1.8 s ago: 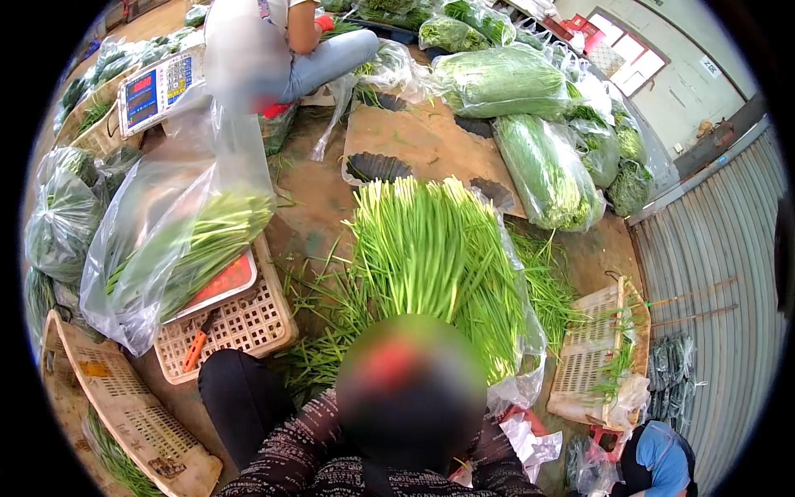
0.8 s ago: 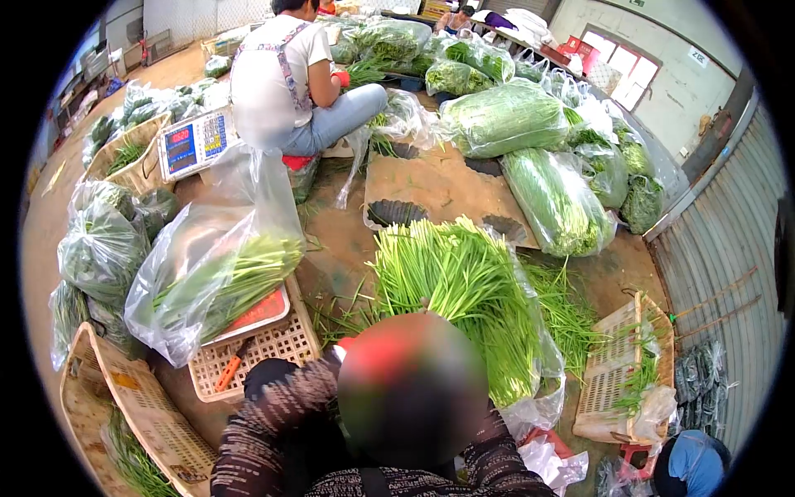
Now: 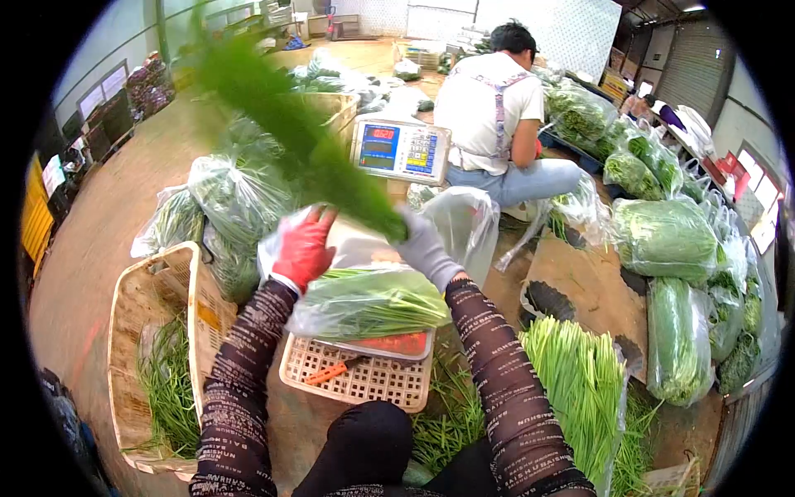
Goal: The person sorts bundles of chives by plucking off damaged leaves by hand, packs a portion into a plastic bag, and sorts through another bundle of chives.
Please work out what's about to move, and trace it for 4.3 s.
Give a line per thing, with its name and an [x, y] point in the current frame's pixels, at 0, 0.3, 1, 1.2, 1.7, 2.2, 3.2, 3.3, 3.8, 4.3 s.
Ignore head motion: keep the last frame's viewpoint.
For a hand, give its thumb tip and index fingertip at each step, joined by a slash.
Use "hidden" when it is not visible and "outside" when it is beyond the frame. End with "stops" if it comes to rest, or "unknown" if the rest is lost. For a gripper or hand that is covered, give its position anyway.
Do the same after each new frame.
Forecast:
bundle of green chives: [304, 143] [358, 278] [373, 283] stops
bundle of green chives: hidden hidden hidden hidden hidden hidden hidden hidden [593, 394] [574, 438]
left hand: [332, 247]/[330, 208] [262, 250]/[295, 209] [460, 377]/[479, 360] [521, 401]/[533, 386] [545, 416]/[550, 408] [548, 405]/[553, 395] [551, 424]/[555, 408] [548, 427]/[553, 408] [547, 424]/[553, 408] [574, 456]/[592, 435]
right hand: [390, 231]/[390, 207] [435, 295]/[430, 275] [614, 356]/[616, 351] [584, 404]/[590, 400] [584, 398]/[593, 403] [577, 404]/[581, 402] [619, 359]/[629, 355] [604, 357]/[617, 346] [604, 359]/[620, 347] [573, 435]/[596, 409]

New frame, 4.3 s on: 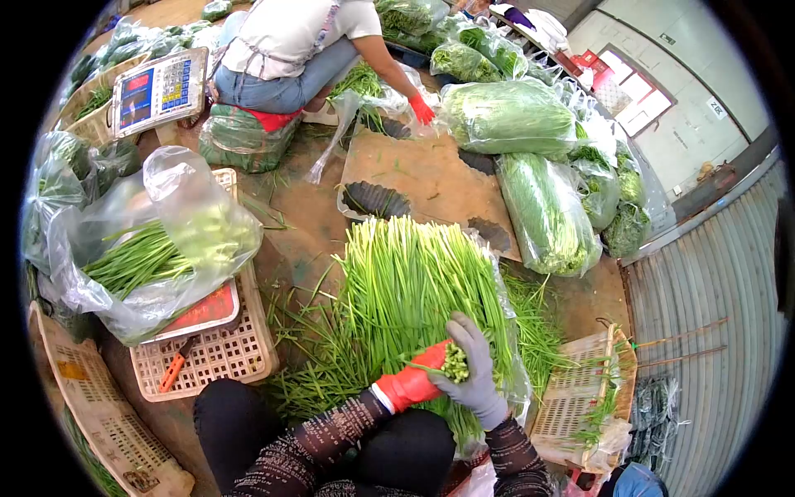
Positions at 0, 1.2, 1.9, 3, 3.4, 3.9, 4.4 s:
bundle of green chives: [445, 360] [422, 325] [426, 326] [435, 328] [435, 328] [432, 325] [444, 339]
left hand: [459, 377]/[471, 347] [403, 384]/[413, 382] [397, 375]/[417, 384] [416, 382]/[423, 388] [419, 385]/[422, 390] [411, 397]/[422, 371] [424, 401]/[423, 402]
right hand: [440, 362]/[454, 325] [416, 407]/[408, 381] [410, 375]/[413, 368] [437, 376]/[437, 377] [425, 355]/[435, 369] [408, 392]/[410, 387] [449, 398]/[442, 400]

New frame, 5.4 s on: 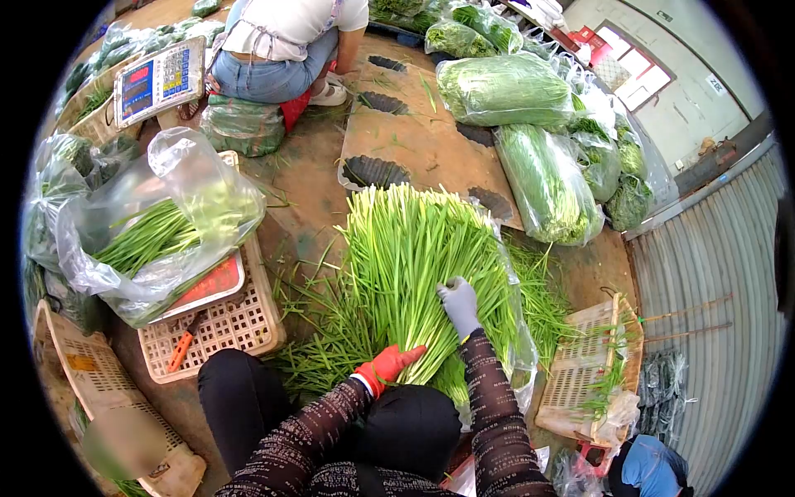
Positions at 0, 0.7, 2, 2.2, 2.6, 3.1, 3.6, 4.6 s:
bundle of green chives: [429, 298] [431, 299] [445, 299] [435, 293] [434, 295] [430, 293] [437, 295] [430, 285]
left hand: [422, 352]/[424, 343] [424, 349]/[425, 350] [421, 341]/[424, 355] [428, 358]/[430, 345] [418, 348]/[426, 352] [415, 348]/[421, 353] [421, 373]/[427, 364] [431, 347]/[418, 333]
right hand: [436, 285]/[449, 279] [427, 283]/[440, 289] [454, 384]/[457, 387] [430, 348]/[443, 345] [447, 357]/[455, 350] [452, 299]/[455, 303] [446, 351]/[446, 356] [431, 345]/[432, 333]

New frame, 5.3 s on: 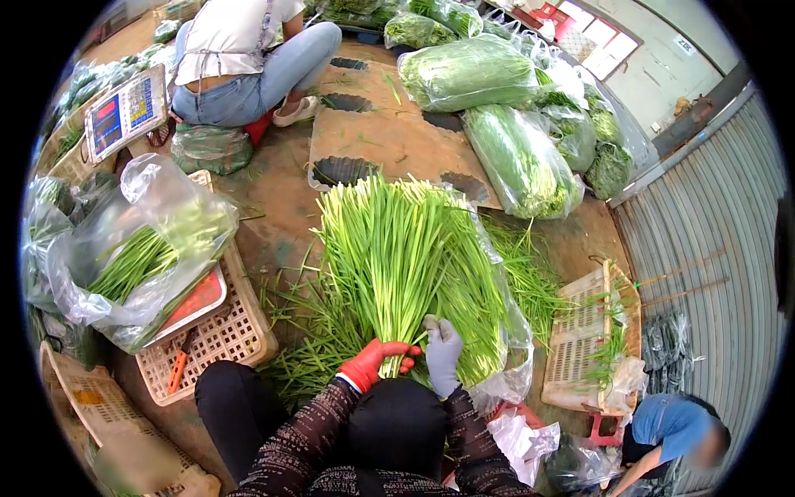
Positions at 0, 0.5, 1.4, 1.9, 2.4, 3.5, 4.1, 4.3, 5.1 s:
bundle of green chives: [395, 273] [394, 275] [398, 282] [391, 280] [395, 277] [391, 274] [401, 276] [393, 276] [378, 254]
left hand: [407, 347]/[417, 349] [396, 344]/[417, 336] [389, 338]/[406, 339] [382, 332]/[412, 337] [401, 343]/[413, 348] [402, 347]/[410, 344] [400, 344]/[410, 349] [405, 348]/[409, 343] [386, 361]/[384, 352]
right hand: [431, 320]/[428, 321] [427, 394]/[427, 392] [421, 328]/[440, 323] [404, 305]/[421, 295] [420, 301]/[423, 301] [421, 302]/[424, 305] [410, 340]/[402, 351] [454, 360]/[446, 368] [422, 231]/[445, 212]

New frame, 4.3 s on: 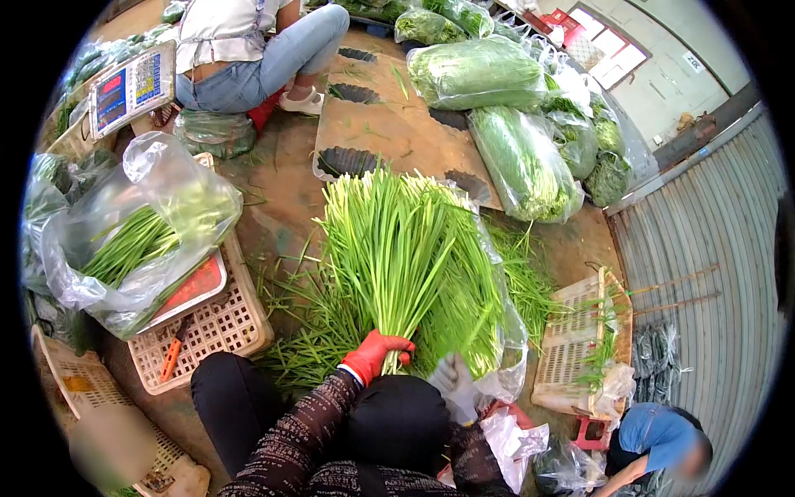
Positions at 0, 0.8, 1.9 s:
bundle of green chives: [397, 271] [386, 248] [358, 239]
left hand: [407, 343]/[410, 339] [390, 355]/[387, 347] [360, 353]/[359, 338]
right hand: [456, 357]/[448, 365] [435, 227]/[457, 210] [432, 203]/[433, 202]

